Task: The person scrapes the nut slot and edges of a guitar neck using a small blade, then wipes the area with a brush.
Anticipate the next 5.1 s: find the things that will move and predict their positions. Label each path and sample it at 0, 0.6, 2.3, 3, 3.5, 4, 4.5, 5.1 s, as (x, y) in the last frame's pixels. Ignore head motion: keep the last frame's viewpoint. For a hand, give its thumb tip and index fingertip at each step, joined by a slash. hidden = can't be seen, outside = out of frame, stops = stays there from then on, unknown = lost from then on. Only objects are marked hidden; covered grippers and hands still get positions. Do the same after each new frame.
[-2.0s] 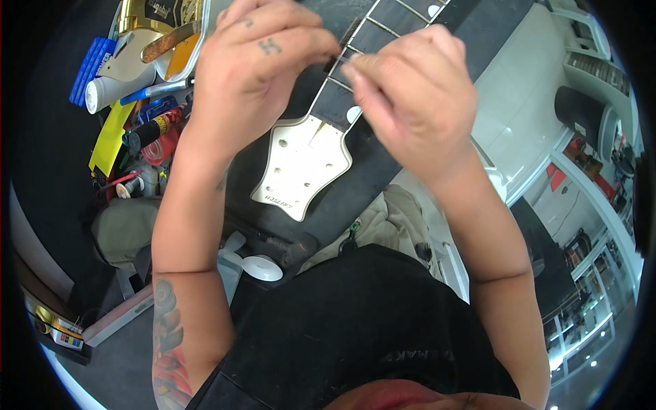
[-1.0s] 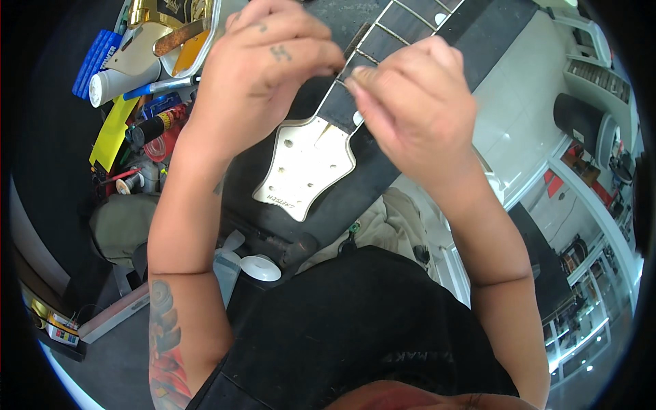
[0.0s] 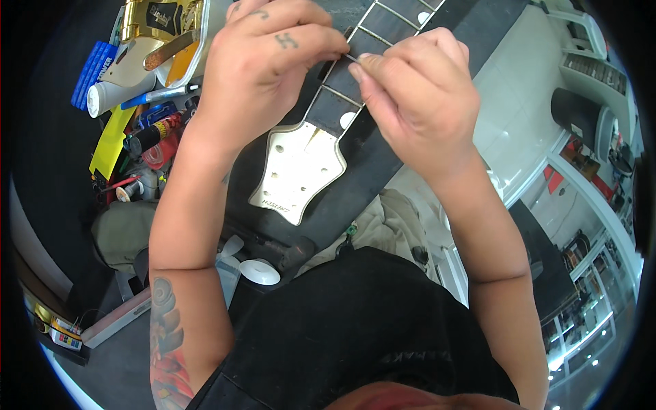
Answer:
small steel utility blade: (352, 57) (362, 60) (318, 122) (323, 110) (321, 110) (321, 101) (326, 86) (322, 94)
left hand: (320, 57)/(339, 44) (321, 67)/(348, 50) (287, 120)/(312, 104) (288, 107)/(312, 92) (287, 105)/(309, 92) (295, 97)/(310, 84) (298, 86)/(314, 73) (299, 92)/(308, 77)
right hand: (362, 83)/(363, 73) (366, 86)/(374, 80) (328, 137)/(337, 132) (334, 127)/(339, 123) (332, 122)/(335, 113) (331, 119)/(336, 113) (331, 109)/(338, 101) (331, 112)/(337, 104)

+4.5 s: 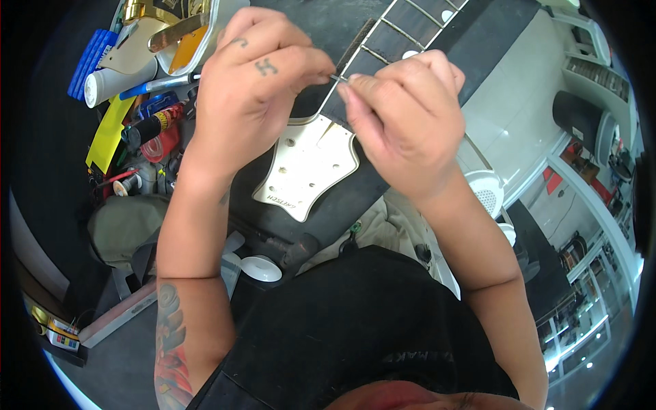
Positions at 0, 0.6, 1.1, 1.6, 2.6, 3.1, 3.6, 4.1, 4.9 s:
small steel utility blade: (339, 79) (335, 88) (346, 91) (352, 84) (363, 90) (496, 121) (457, 137) (485, 152) (485, 154)
yellow paintbrush with black handle tip: hidden hidden hidden hidden hidden hidden hidden outside (234, 106)
left hand: (309, 78)/(328, 65) (310, 84)/(322, 69) (320, 89)/(336, 72) (319, 86)/(339, 70) (320, 93)/(350, 75) (256, 96)/(277, 48) outside unknown
right hand: (343, 103)/(352, 95) (343, 107)/(352, 98) (355, 102)/(361, 95) (359, 101)/(366, 90) (368, 111)/(377, 101) (495, 160)/(499, 158) (469, 159)/(464, 162) (489, 171)/(484, 175) (493, 172)/(489, 176)

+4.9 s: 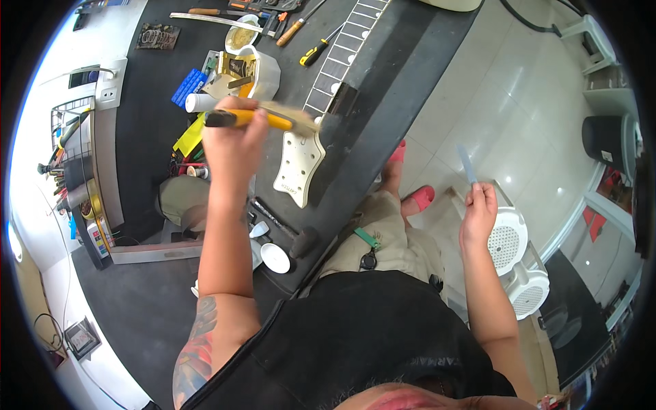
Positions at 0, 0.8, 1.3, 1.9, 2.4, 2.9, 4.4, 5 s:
small steel utility blade: (467, 167) (457, 152) (401, 118) (320, 111) (314, 133) (313, 130) (319, 126) (321, 136)
yellow paintbrush with black handle tip: (266, 120) (286, 42) (305, 57) (327, 75) stops
left hand: (260, 108)/(259, 104) (286, 34)/(278, 32) (264, 19)/(251, 4) (303, 117)/(313, 107) (297, 136)/(307, 126) (297, 128)/(307, 120) (303, 127)/(313, 116) (304, 140)/(316, 128)
right hand: (478, 183)/(475, 188) (468, 172)/(465, 177) (423, 138)/(425, 142) (329, 121)/(325, 117) (325, 142)/(318, 134) (324, 138)/(316, 131) (326, 134)/(323, 128) (328, 145)/(324, 138)

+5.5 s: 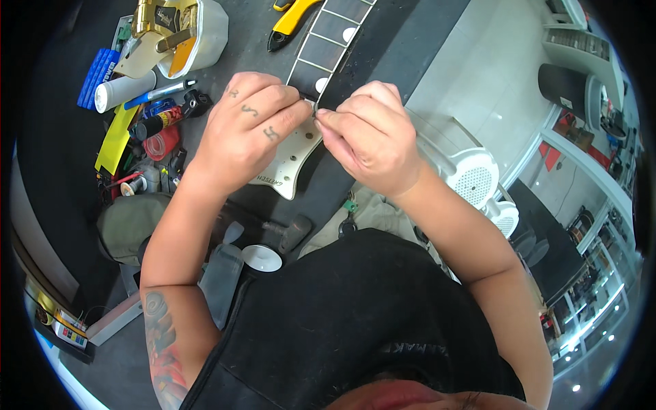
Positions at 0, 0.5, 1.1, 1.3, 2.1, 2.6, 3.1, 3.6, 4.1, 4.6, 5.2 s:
small steel utility blade: (314, 113) (316, 120) (303, 118) (245, 58) (333, 91) (322, 102) (334, 84) (327, 91) (321, 104) (319, 115) (279, 53)
left hand: (281, 119)/(309, 100) (286, 130)/(312, 108) (269, 126)/(288, 108) (237, 79)/(243, 65) (296, 103)/(315, 88) (292, 114)/(313, 98) (297, 97)/(328, 79) (296, 103)/(320, 87) (286, 110)/(316, 93) (282, 120)/(310, 103) (257, 64)/(270, 48)
right hand: (324, 124)/(326, 117) (326, 131)/(328, 124) (315, 136)/(319, 127) (352, 96)/(355, 88) (344, 98)/(343, 84) (333, 113)/(333, 107) (340, 97)/(342, 87) (335, 105)/(337, 96) (331, 113)/(332, 106) (326, 126)/(329, 118) (360, 60)/(359, 48)

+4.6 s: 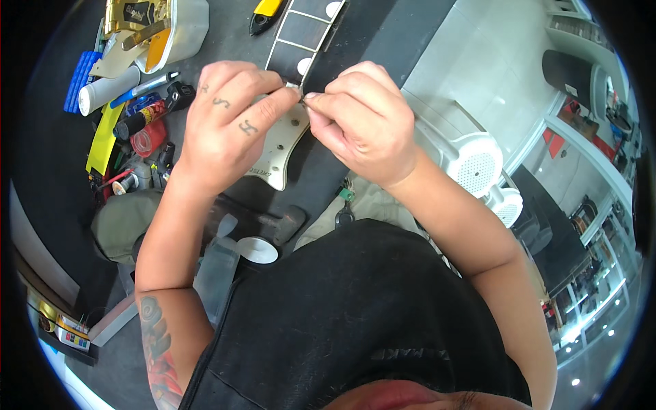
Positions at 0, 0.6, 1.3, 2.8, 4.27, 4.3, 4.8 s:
small steel utility blade: (302, 99) (255, 36) (291, 41) (284, 42) (287, 43) (284, 49) (302, 49)
left hand: (264, 108)/(291, 88) (233, 51)/(244, 31) (255, 47)/(270, 34) (259, 45)/(265, 36) (262, 53)/(268, 41) (259, 57)/(266, 44) (271, 54)/(284, 42)
right hand: (311, 112)/(312, 102) (345, 37)/(343, 24) (320, 42)/(313, 24) (299, 55)/(296, 41) (311, 52)/(301, 45) (308, 57)/(298, 46) (363, 47)/(367, 26)

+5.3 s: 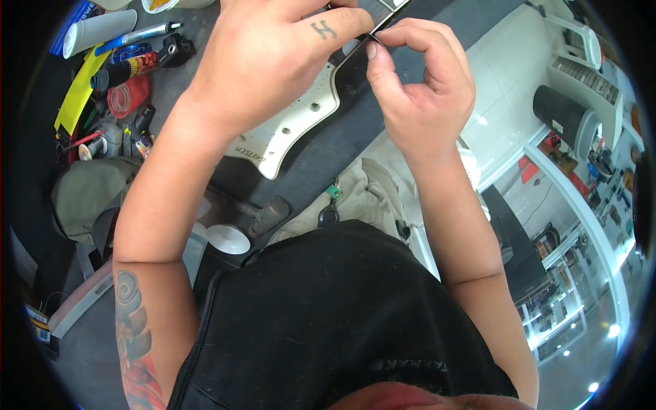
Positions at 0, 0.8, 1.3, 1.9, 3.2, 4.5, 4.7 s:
small steel utility blade: (373, 38) outside (359, 28) (375, 34) (254, 1) (231, 30) (220, 59)
left hand: (335, 36)/(361, 22) outside (318, 19)/(343, 10) (344, 33)/(362, 22) (244, 10)/outside (218, 36)/(222, 8) (213, 69)/(209, 34)
right hand: (374, 50)/(383, 36) (410, 51)/(421, 35) (375, 47)/(387, 26) (377, 47)/(384, 33) (391, 68)/(401, 62) (373, 71)/(380, 61) (378, 72)/(390, 43)

